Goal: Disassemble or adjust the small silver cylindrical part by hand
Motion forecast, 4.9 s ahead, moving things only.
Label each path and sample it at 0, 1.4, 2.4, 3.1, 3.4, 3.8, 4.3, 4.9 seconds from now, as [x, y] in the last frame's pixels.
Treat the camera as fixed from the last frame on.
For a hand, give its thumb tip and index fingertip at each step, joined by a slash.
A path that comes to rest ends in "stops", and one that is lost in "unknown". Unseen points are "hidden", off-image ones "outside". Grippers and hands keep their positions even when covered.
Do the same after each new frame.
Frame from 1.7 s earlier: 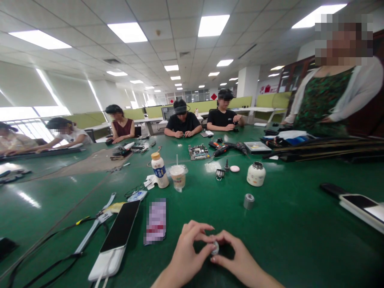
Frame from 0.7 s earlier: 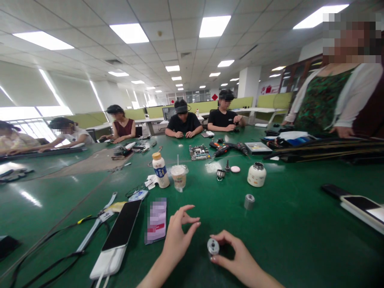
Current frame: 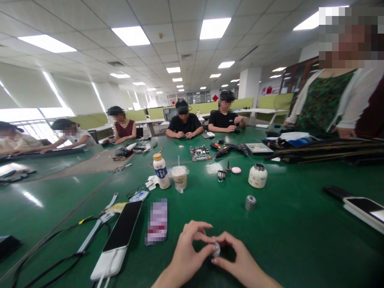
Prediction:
left hand: [215, 246]/[212, 229] [209, 238]/[206, 222] [203, 230]/[199, 219] [210, 252]/[217, 232] [210, 248]/[213, 227] [210, 249]/[214, 227] [210, 250]/[216, 229] [214, 246]/[212, 228]
right hand: [213, 261]/[214, 250] [213, 261]/[214, 249] [215, 263]/[212, 222] [215, 262]/[209, 231] [215, 262]/[209, 232] [214, 261]/[209, 233] [215, 262]/[209, 234] [214, 262]/[209, 241]

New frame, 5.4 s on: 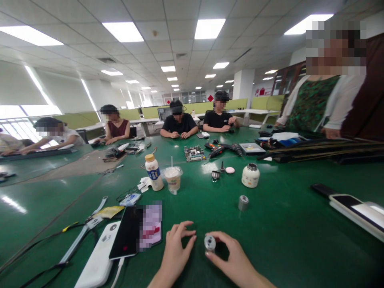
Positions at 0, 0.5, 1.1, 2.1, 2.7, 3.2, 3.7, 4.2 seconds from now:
left hand: [193, 236]/[193, 224] [206, 243]/[201, 228] [209, 241]/[206, 225] [205, 244]/[204, 233] [205, 244]/[209, 223] [206, 245]/[210, 223] [206, 238]/[205, 222] [196, 241]/[198, 225]

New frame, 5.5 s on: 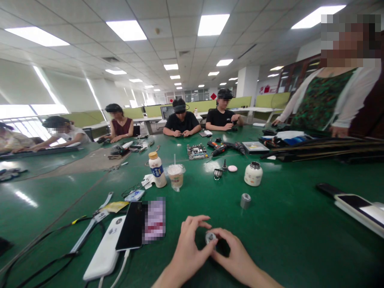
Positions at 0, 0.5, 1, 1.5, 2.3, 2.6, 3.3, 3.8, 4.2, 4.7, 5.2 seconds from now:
left hand: [209, 239]/[210, 220] [196, 226]/[195, 209] [198, 230]/[199, 218] [210, 239]/[212, 228] [213, 247]/[212, 229] [210, 247]/[214, 234] [215, 251]/[214, 233] [216, 252]/[214, 233] [217, 252]/[216, 236] [218, 253]/[217, 236] [222, 257]/[216, 233]
right hand: [211, 250]/[208, 239] [210, 251]/[207, 236] [211, 251]/[207, 236] [211, 250]/[207, 238] [220, 238]/[214, 240] [212, 241]/[211, 234] [224, 221]/[225, 215] [216, 231]/[214, 226] [214, 238]/[211, 236] [215, 236]/[212, 235] [224, 224]/[223, 223]

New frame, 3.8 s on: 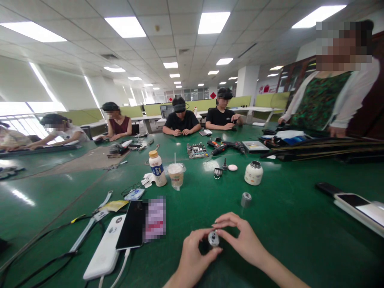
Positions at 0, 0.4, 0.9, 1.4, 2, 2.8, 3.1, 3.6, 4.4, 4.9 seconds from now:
left hand: [218, 250]/[215, 232] [218, 251]/[217, 235] [219, 251]/[218, 235] [224, 255]/[217, 232] [223, 255]/[219, 235] [222, 253]/[219, 236] [223, 255]/[218, 232] stops
right hand: [217, 230]/[215, 225] [216, 237]/[213, 235] [216, 235]/[214, 234] [225, 223]/[224, 222] [218, 239]/[215, 240] [217, 240]/[213, 240] [225, 217]/[224, 216] [221, 225]/[221, 223] [216, 239]/[217, 235] [221, 223]/[220, 223]

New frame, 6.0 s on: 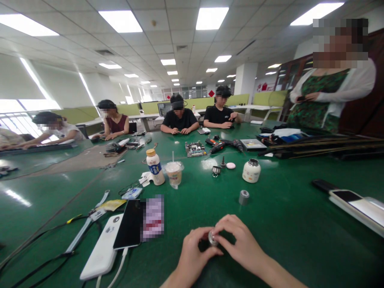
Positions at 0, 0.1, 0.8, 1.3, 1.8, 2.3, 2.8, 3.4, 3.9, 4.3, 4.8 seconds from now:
right hand: [215, 234]/[212, 238] [214, 235]/[212, 238] [217, 231]/[215, 234] [224, 220]/[222, 220] [216, 233]/[214, 235] [215, 234]/[214, 237] [215, 236]/[212, 238] [222, 218]/[223, 218] [214, 235]/[213, 238] [218, 224]/[219, 217] [217, 225]/[216, 225]

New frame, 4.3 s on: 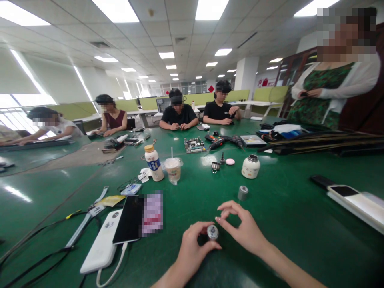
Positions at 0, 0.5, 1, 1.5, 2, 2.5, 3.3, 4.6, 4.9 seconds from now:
left hand: [222, 247]/[216, 228] [221, 247]/[215, 227] [221, 247]/[215, 226] [220, 246]/[215, 227] [220, 245]/[216, 229] [221, 247]/[215, 226] [221, 246]/[215, 226] [214, 230]/[217, 229] [200, 216]/[201, 213]
right hand: [217, 219]/[217, 212] [216, 220]/[215, 220] [221, 213]/[220, 214] [213, 228]/[212, 228] [212, 230]/[211, 232] [220, 214]/[219, 207] [220, 215]/[220, 212] [221, 214]/[229, 235] [220, 215]/[222, 232]

